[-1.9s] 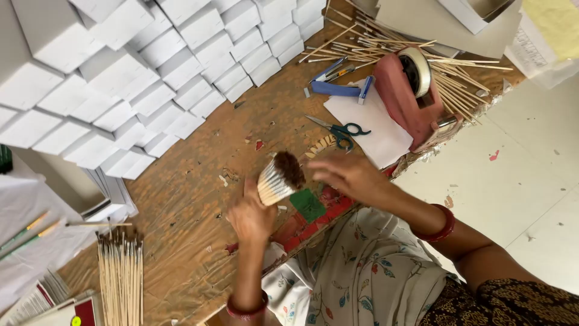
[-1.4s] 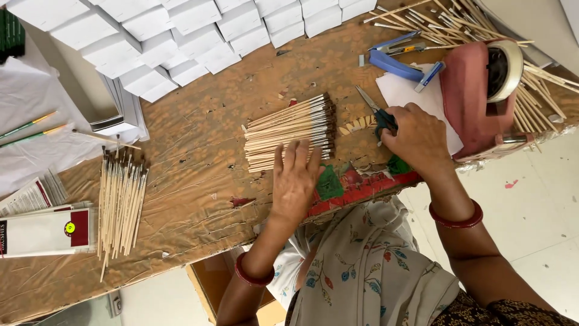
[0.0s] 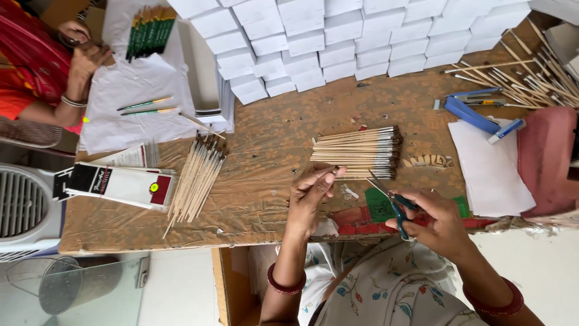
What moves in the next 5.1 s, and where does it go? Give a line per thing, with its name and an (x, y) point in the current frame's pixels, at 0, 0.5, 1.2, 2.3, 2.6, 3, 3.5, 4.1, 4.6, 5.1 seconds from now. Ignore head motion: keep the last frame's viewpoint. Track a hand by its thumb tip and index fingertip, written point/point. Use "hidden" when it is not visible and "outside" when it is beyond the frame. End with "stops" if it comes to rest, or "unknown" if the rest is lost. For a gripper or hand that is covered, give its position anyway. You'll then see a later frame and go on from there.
teal-handled scissors: (394, 203) (377, 209) (376, 210) (412, 198) (401, 194) (379, 201) (379, 201) (385, 204) (402, 202) (396, 203)
thin wooden paintbrush: (326, 177) (318, 190) (313, 204) (248, 166) stops
thin wooden paintbrush: hidden hidden hidden (333, 178) (331, 173) (319, 179) (317, 191) (309, 197) (266, 184) (266, 184)
left hand: (332, 180)/(338, 171) (327, 188)/(335, 179) (344, 201)/(347, 193) (382, 185)/(381, 179) (343, 174)/(349, 157) (325, 172)/(334, 164) (341, 185)/(345, 176) (338, 191)/(341, 179) (380, 190)/(381, 180) (337, 190)/(342, 175)
right hand: (395, 226)/(396, 192) (384, 230)/(376, 196) (384, 228)/(376, 196) (409, 213)/(416, 183) (406, 214)/(405, 184) (388, 220)/(381, 189) (385, 220)/(379, 187) (392, 217)/(387, 190) (402, 220)/(406, 186) (397, 225)/(397, 190)

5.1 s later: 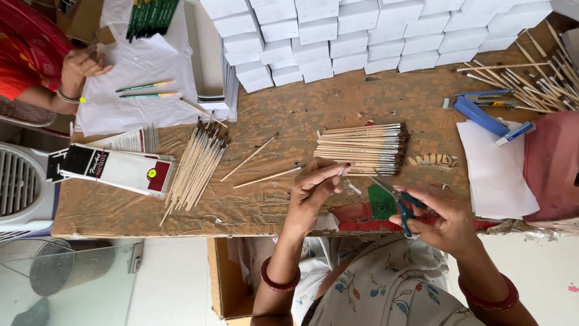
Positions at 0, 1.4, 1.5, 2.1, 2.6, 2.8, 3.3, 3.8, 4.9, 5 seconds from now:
teal-handled scissors: (400, 199) (382, 202) (382, 203) (404, 199) (403, 196) (389, 196) (381, 202) (379, 201) (380, 205) (381, 206)
thin wooden paintbrush: (333, 177) (320, 194) (320, 195) (263, 129) stops
thin wooden paintbrush: hidden hidden hidden (340, 171) (339, 170) (323, 175) (329, 184) (324, 191) (318, 198) (319, 198)
left hand: (340, 182)/(347, 167) (346, 190)/(353, 180) (346, 190)/(353, 181) (387, 182)/(390, 170) (351, 174)/(360, 155) (324, 169)/(331, 157) (337, 185)/(344, 175) (344, 188)/(349, 176) (344, 194)/(352, 185) (346, 195)/(354, 185)
right hand: (398, 221)/(401, 187) (388, 216)/(383, 187) (388, 214)/(384, 187) (398, 219)/(407, 184) (399, 216)/(406, 181) (392, 217)/(391, 182) (387, 220)/(382, 188) (384, 219)/(379, 185) (385, 221)/(380, 191) (389, 217)/(380, 191)

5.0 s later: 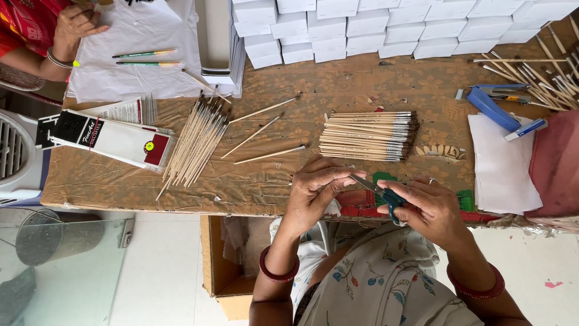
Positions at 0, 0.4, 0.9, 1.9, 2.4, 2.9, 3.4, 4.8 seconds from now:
teal-handled scissors: (385, 195) (404, 192) (419, 193) (402, 186) (385, 188) (385, 190) (403, 190) (395, 188)
thin wooden paintbrush: (324, 184) (273, 127) stops
thin wooden paintbrush: hidden hidden (343, 160) (336, 157) (338, 167) (337, 178) (285, 131) (285, 131)
left hand: (351, 182)/(360, 172) (361, 157)/(372, 147) (380, 165)/(386, 157) (335, 152)/(340, 138) (340, 161)/(347, 154) (352, 176)/(360, 165) (356, 167)/(367, 155) (336, 153)/(342, 145)
right hand: (391, 206)/(385, 179) (396, 212)/(404, 175) (413, 210)/(422, 177) (403, 207)/(407, 171) (389, 209)/(387, 174) (389, 208)/(386, 176) (398, 211)/(405, 174) (396, 210)/(397, 174)

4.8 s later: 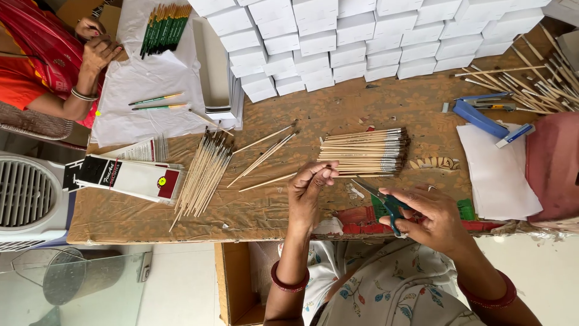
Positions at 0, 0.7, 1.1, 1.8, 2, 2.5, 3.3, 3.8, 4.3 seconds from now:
teal-handled scissors: (386, 201) (383, 206) (383, 205) (398, 198) (397, 199) (408, 200) (379, 205) stops
thin wooden paintbrush: (321, 174) (326, 192) (317, 196) (283, 182) (283, 182) (283, 181) (261, 159) stops
thin wooden paintbrush: hidden hidden hidden (337, 177) (336, 176) (264, 210) (324, 194) (326, 195) (325, 198)
left hand: (326, 172)/(332, 165) (347, 191)/(351, 180) (343, 194)/(349, 184) (382, 184)/(383, 174) (382, 183)/(385, 170) (289, 178)/(291, 170) (328, 184)/(338, 176) (342, 193)/(348, 185) (343, 196)/(350, 187)
right hand: (390, 222)/(385, 187) (386, 224)/(383, 191) (389, 218)/(383, 190) (398, 219)/(400, 188) (397, 218)/(398, 187) (403, 218)/(409, 185) (390, 226)/(381, 192) stops

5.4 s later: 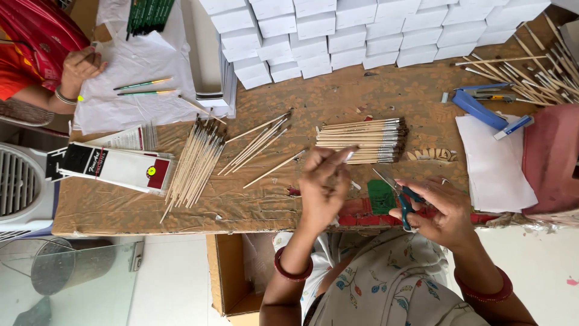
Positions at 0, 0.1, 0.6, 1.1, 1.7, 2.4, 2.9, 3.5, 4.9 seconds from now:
teal-handled scissors: (400, 194) (396, 194) (377, 194) (377, 197) (379, 200) (416, 196) (421, 193) (406, 199) (412, 203)
thin wooden paintbrush: (338, 166) (319, 161) (321, 176) (318, 185) (315, 193) (271, 151) stops
thin wooden paintbrush: hidden hidden hidden hidden hidden hidden (343, 161) (344, 180) (276, 175)
left hand: (348, 171)/(357, 152) (325, 162)/(330, 144) (328, 170)/(337, 159) (338, 181)/(347, 171) (343, 186)/(352, 178) (365, 172)/(375, 161) (381, 166)/(386, 155) (347, 187)/(357, 176) (320, 160)/(325, 145)
right hand: (395, 214)/(401, 180) (395, 214)/(399, 180) (385, 213)/(378, 182) (383, 216)/(378, 184) (384, 218)/(379, 185) (408, 211)/(416, 178) (412, 211)/(421, 178) (405, 219)/(406, 184) (402, 222)/(411, 187)

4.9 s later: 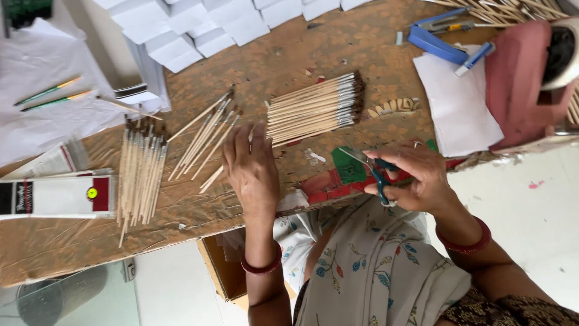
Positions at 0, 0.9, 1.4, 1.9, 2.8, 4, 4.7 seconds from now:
teal-handled scissors: (374, 168) (379, 159) (358, 172) (356, 171) (371, 161) (357, 167) (359, 170)
thin wooden paintbrush: (220, 174) (196, 144) stops
thin wooden paintbrush: hidden (314, 159) (301, 166) (297, 173) (210, 145) stops
thin wooden paintbrush: hidden hidden hidden hidden (294, 134) (300, 158) (297, 170)
left hand: (271, 140)/(272, 124) (318, 157)/(327, 134) (308, 158)/(317, 143) (320, 163)/(323, 150) (339, 130)/(337, 117) (313, 154)/(321, 144) (319, 166)/(324, 153)
right hand: (368, 188)/(370, 151) (372, 182)/(376, 142) (366, 188)/(356, 156) (364, 188)/(354, 155) (368, 185)/(370, 146) (367, 185)/(356, 152) (367, 186)/(357, 156)

